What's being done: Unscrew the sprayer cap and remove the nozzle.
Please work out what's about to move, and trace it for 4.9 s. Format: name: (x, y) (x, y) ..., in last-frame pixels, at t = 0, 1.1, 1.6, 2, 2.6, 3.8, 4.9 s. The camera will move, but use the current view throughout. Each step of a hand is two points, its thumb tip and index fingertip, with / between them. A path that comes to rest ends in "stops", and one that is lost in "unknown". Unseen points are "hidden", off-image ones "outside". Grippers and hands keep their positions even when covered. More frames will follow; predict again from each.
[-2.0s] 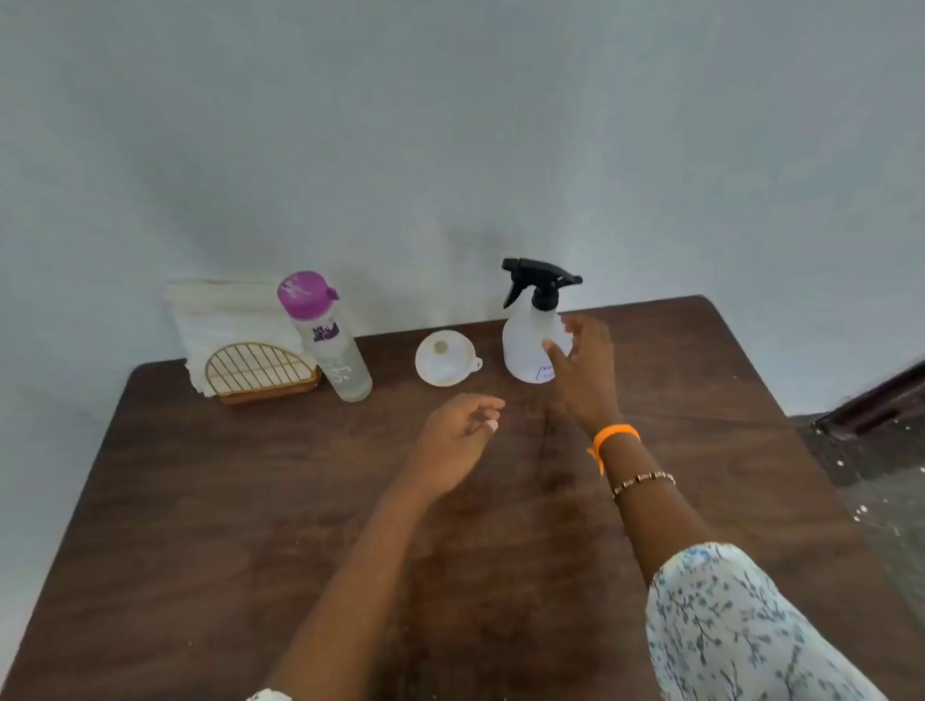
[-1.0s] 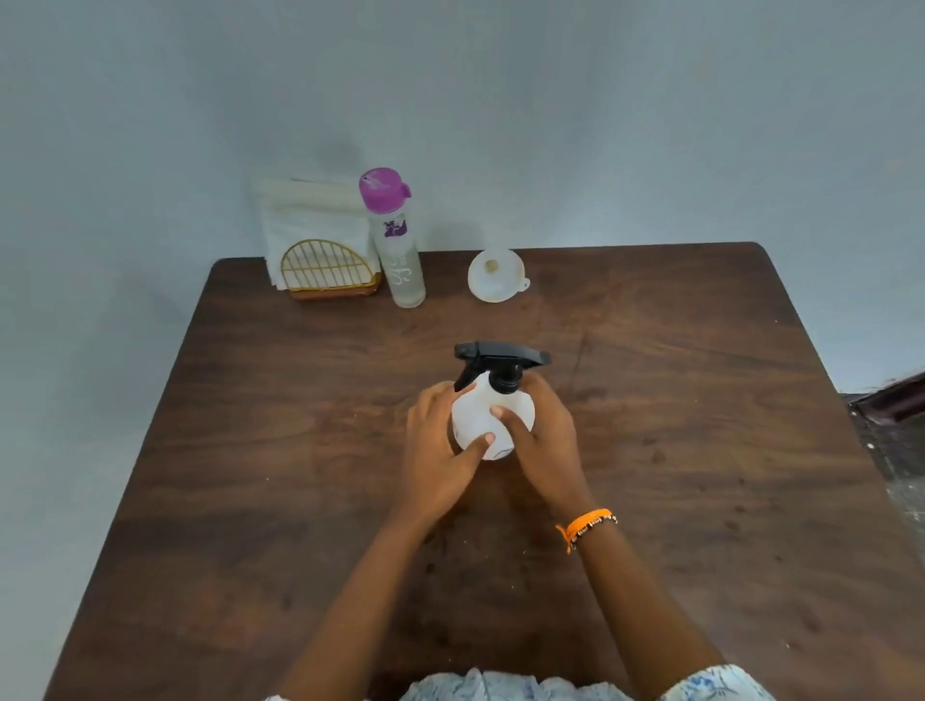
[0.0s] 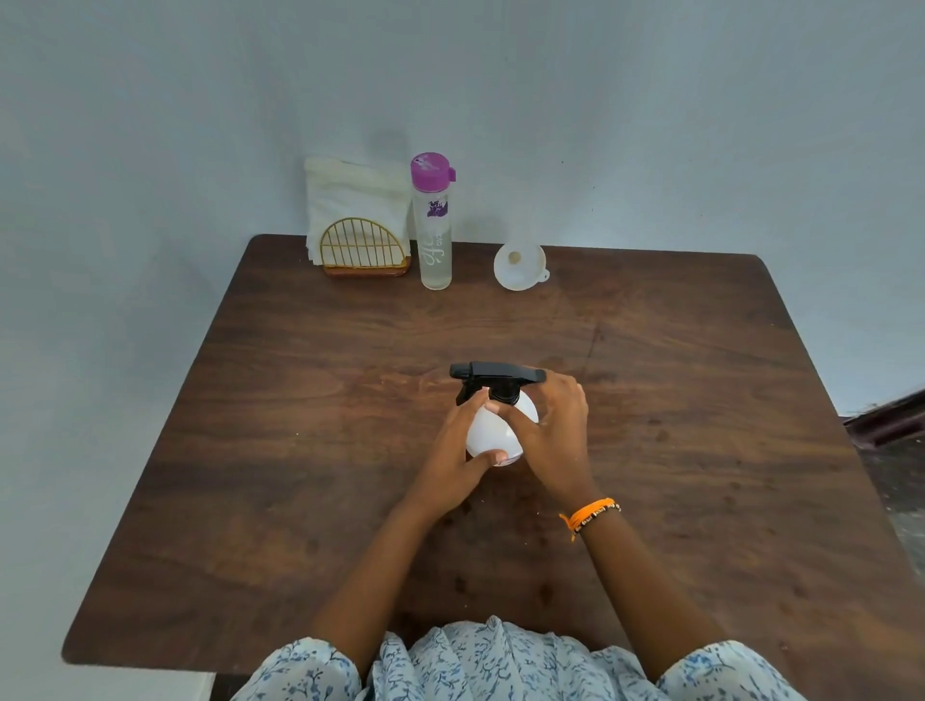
black trigger nozzle with tube: (499, 379) (513, 386) (520, 379) (516, 364) (479, 359) (677, 217) (569, 387)
right hand: (490, 396)/(505, 378) (509, 429)/(509, 381) (515, 398)/(523, 376) (517, 376)/(505, 372) (489, 395)/(500, 356) (653, 235)/(643, 238) (562, 407)/(576, 411)

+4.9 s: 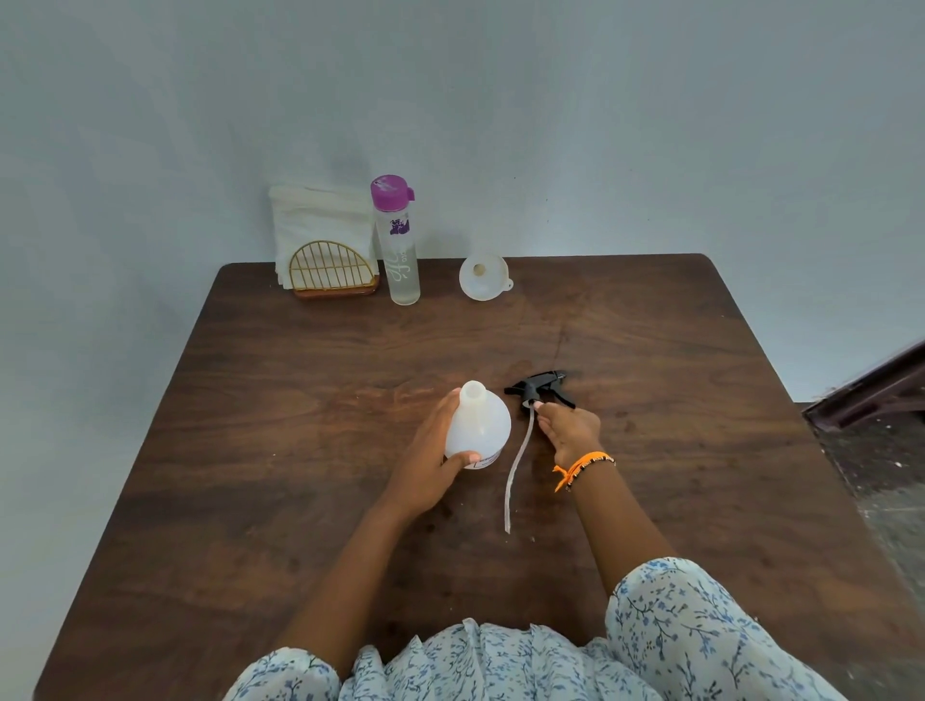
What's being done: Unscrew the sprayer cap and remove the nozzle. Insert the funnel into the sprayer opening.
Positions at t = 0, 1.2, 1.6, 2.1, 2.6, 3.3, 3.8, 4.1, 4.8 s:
white spray bottle body: (478, 426) (473, 428) (473, 428) (473, 428) (473, 428) (477, 429) (479, 433) (480, 433) (458, 410)
white plastic funnel: (484, 276) (484, 276) (482, 277) (490, 292) (506, 312) (489, 351) (478, 369) stops
left hand: (476, 450)/(456, 392) (437, 347)/(440, 335) (452, 314)/(457, 303) (454, 337)/(465, 325) (457, 402)/(464, 374) (481, 398)/(469, 375) (479, 399)/(468, 378) (478, 399)/(468, 379) (407, 329)/(412, 315)
right hand: (532, 406)/(546, 410) (509, 309)/(502, 304) (502, 278)/(505, 268) (514, 287)/(509, 288) (530, 310)/(515, 307) (518, 334)/(504, 335) (503, 343)/(496, 336) (505, 339)/(497, 340) (466, 262)/(458, 268)

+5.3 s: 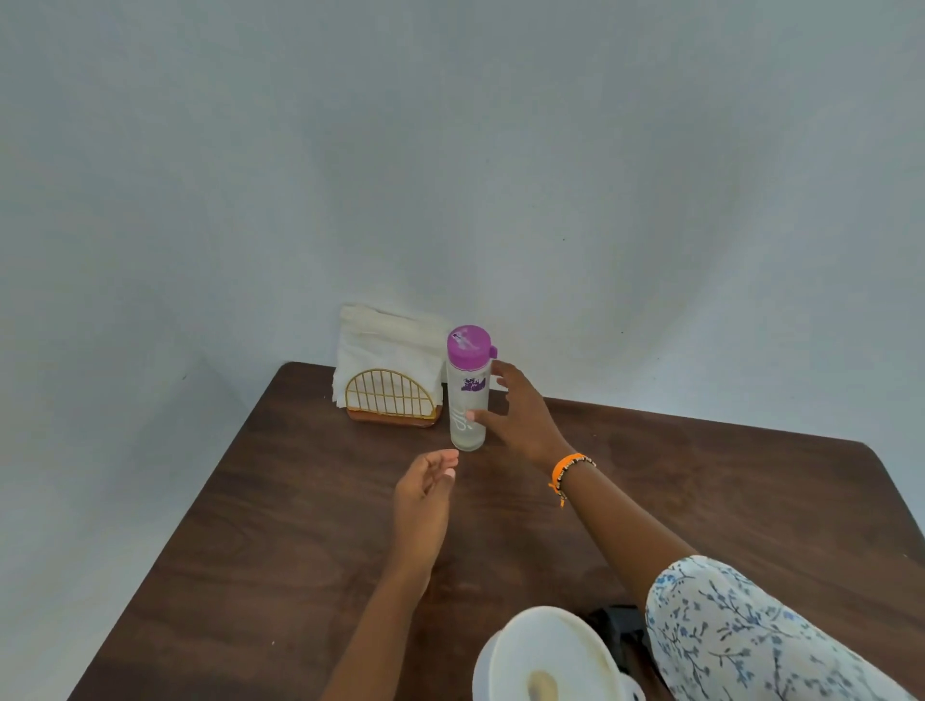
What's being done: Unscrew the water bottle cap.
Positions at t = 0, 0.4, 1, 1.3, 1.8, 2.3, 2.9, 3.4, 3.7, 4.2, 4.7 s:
clear water bottle: (468, 405) (476, 415) (583, 345) (718, 316) (890, 423) (855, 381) (771, 372) (767, 386) (782, 396) (746, 406) (738, 383)
purple bottle cap: (468, 347) (476, 357) (671, 143) outside hidden hidden hidden hidden hidden hidden hidden
left hand: (449, 466)/(457, 448) (448, 473)/(457, 454) (571, 475)/(520, 382) (723, 507)/(628, 386) outside/(774, 543) (816, 638)/(756, 546) (746, 624)/(704, 513) (788, 640)/(672, 481) (765, 643)/(677, 529) (733, 646)/(688, 565) (769, 646)/(689, 519)
right hand: (466, 413)/(486, 365) (470, 415)/(482, 378) (591, 313)/(609, 261) (808, 238)/(798, 140) unknown

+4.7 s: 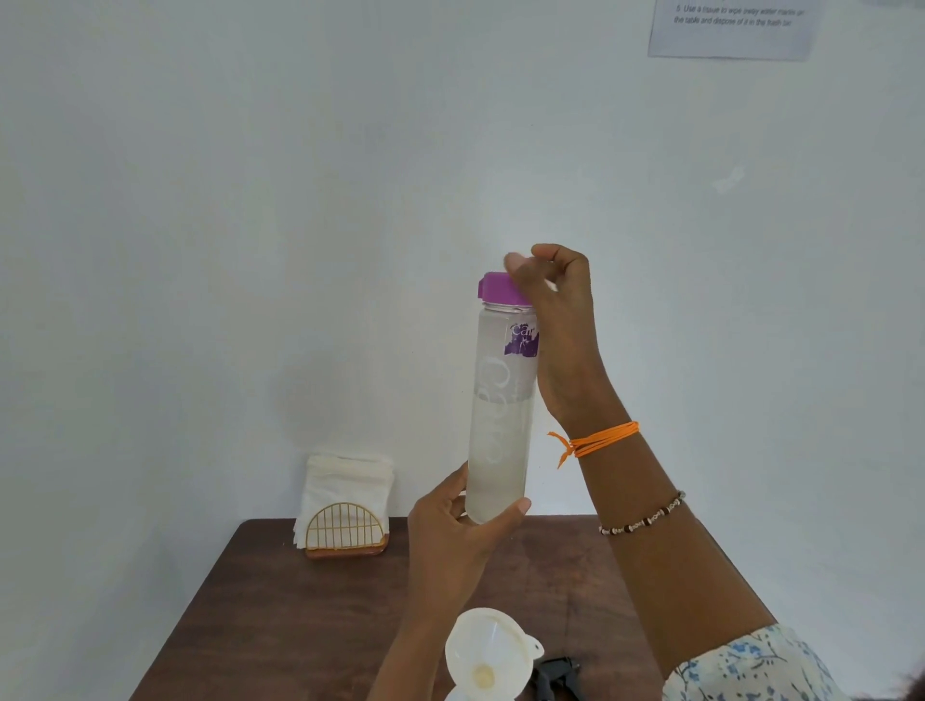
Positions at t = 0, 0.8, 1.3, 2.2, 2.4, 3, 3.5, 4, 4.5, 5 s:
purple bottle cap: (507, 289) (490, 288) (494, 285) (510, 286) (514, 280) (517, 284) (525, 276) (551, 273) (576, 323) (572, 450)
right hand: (507, 258)/(530, 249) (531, 274)/(516, 265) (517, 268)/(516, 255) (536, 268)/(515, 262) (497, 269)/(507, 261) (495, 276)/(500, 271) (527, 263)/(511, 264) (559, 260)/(549, 257) (581, 312)/(566, 289) (570, 443)/(570, 431)

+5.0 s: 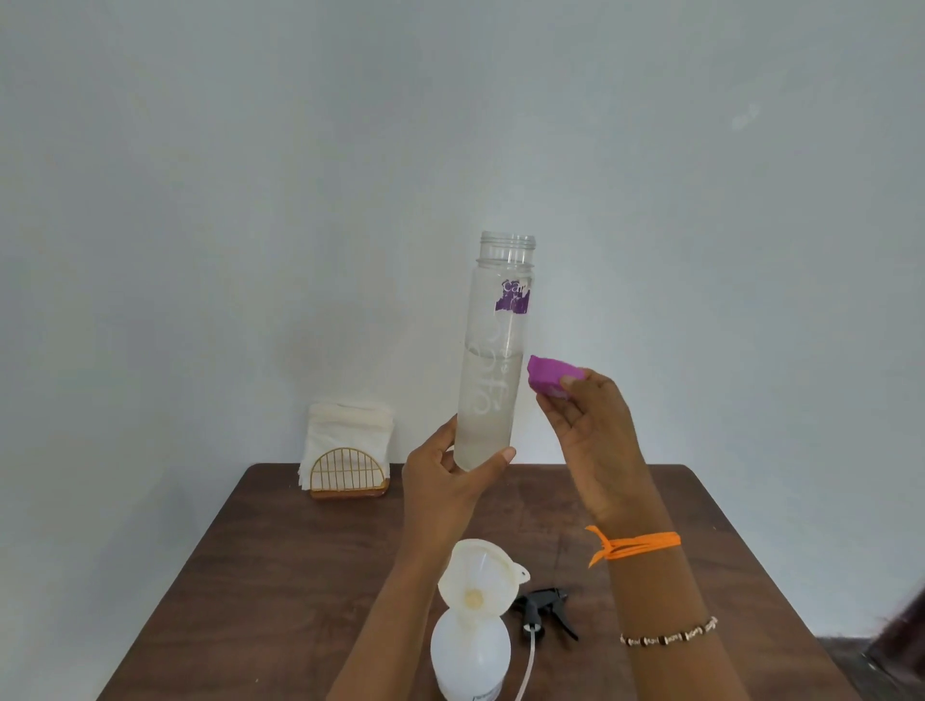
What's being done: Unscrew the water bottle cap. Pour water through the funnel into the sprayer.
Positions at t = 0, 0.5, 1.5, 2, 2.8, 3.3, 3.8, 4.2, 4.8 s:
clear water bottle: (494, 354) (483, 362) (478, 366) (483, 368) (500, 366) (503, 423) (538, 489) (548, 546) (555, 570)
purple bottle cap: (556, 377) (561, 571) (559, 685) stops
left hand: (513, 448)/(491, 413) (505, 464)/(482, 427) (499, 467)/(477, 431) (501, 468)/(479, 431) (517, 466)/(488, 425) (531, 571)/(469, 456) (504, 622)/(442, 514) (508, 612)/(451, 524) (505, 610)/(455, 531)
right hand: (560, 381)/(561, 369) (541, 564)/(571, 554) (535, 699)/(555, 642) (531, 421)/(534, 403) (464, 355)/(496, 333) (471, 411)/(497, 384) (504, 486)/(527, 449) (513, 553)/(532, 495) (521, 582)/(533, 524)

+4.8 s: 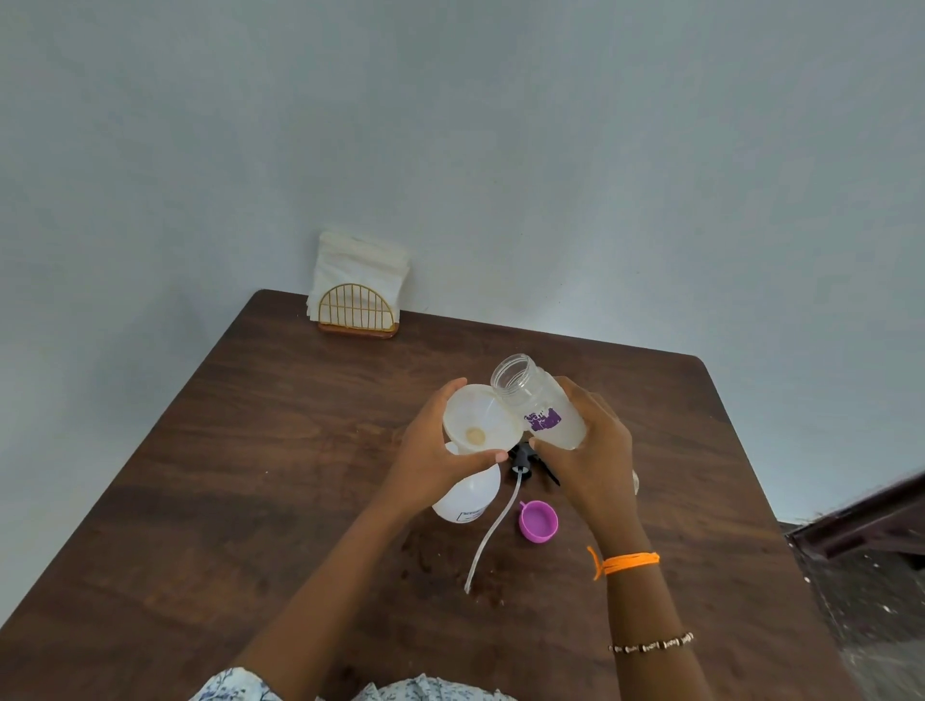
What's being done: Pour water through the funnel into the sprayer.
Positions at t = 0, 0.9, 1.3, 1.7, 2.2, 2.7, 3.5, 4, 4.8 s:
clear water bottle: (562, 423) (584, 437) (585, 437) (582, 435) (583, 433) stops
right hand: (526, 429)/(549, 379) (540, 440)/(554, 391) stops

